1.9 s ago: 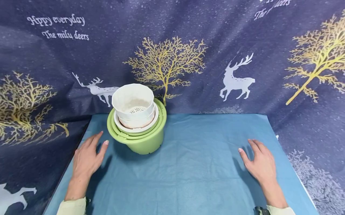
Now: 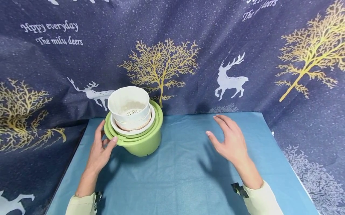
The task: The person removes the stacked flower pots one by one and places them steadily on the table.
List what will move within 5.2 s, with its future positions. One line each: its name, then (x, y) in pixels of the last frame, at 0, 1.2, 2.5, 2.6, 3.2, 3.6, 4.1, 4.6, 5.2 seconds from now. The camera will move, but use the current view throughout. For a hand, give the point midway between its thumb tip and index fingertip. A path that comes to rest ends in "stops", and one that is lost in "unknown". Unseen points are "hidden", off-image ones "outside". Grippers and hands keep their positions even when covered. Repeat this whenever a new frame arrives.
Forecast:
right hand: (210, 125) (178, 119) (157, 117) (155, 116) (133, 109) (133, 112) (135, 114) (134, 112) (132, 109)

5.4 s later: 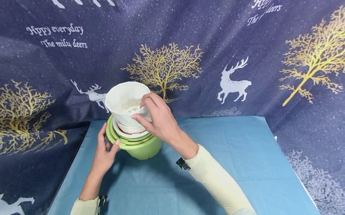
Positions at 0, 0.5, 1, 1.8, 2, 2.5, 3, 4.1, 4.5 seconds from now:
white plastic flower pot: (128, 103) (129, 100) (132, 98) (141, 96) (145, 95) (155, 95) (165, 94) (179, 99) (180, 102)
right hand: (136, 111) (138, 109) (141, 108) (151, 108) (154, 107) (164, 106) (171, 105) (183, 109) (184, 112)

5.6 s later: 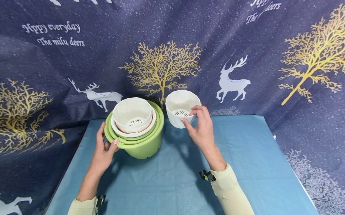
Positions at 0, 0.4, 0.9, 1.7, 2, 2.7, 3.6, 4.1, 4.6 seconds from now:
white plastic flower pot: (182, 109) (183, 110) (182, 114) (180, 118) (180, 119) (181, 121) stops
right hand: (186, 117) (186, 120) (185, 123) (183, 128) (182, 128) (183, 130) (183, 128) (180, 122) (164, 118)

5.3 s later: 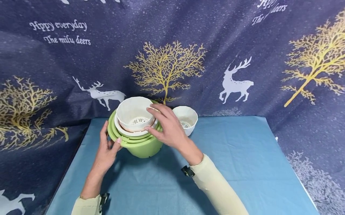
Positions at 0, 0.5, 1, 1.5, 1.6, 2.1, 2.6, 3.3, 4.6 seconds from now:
white plastic flower pot: (136, 114) (136, 114) (136, 114) (137, 114) (136, 114) (136, 114) (136, 114) (135, 113) (139, 105)

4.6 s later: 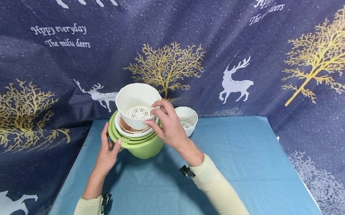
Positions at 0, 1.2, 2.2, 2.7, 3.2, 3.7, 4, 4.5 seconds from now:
white plastic flower pot: (139, 106) (148, 102) (180, 101) (193, 103) (204, 104) (212, 107) (215, 108) (218, 110)
right hand: (147, 119) (156, 120) (184, 120) (195, 121) (205, 122) (212, 123) (215, 123) (218, 124)

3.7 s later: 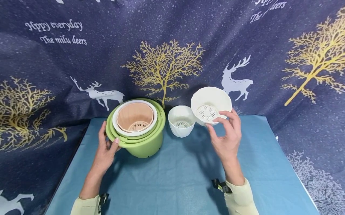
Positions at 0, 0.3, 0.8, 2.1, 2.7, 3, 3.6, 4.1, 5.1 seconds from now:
white plastic flower pot: (211, 106) (214, 107) (217, 110) (216, 116) (214, 118) stops

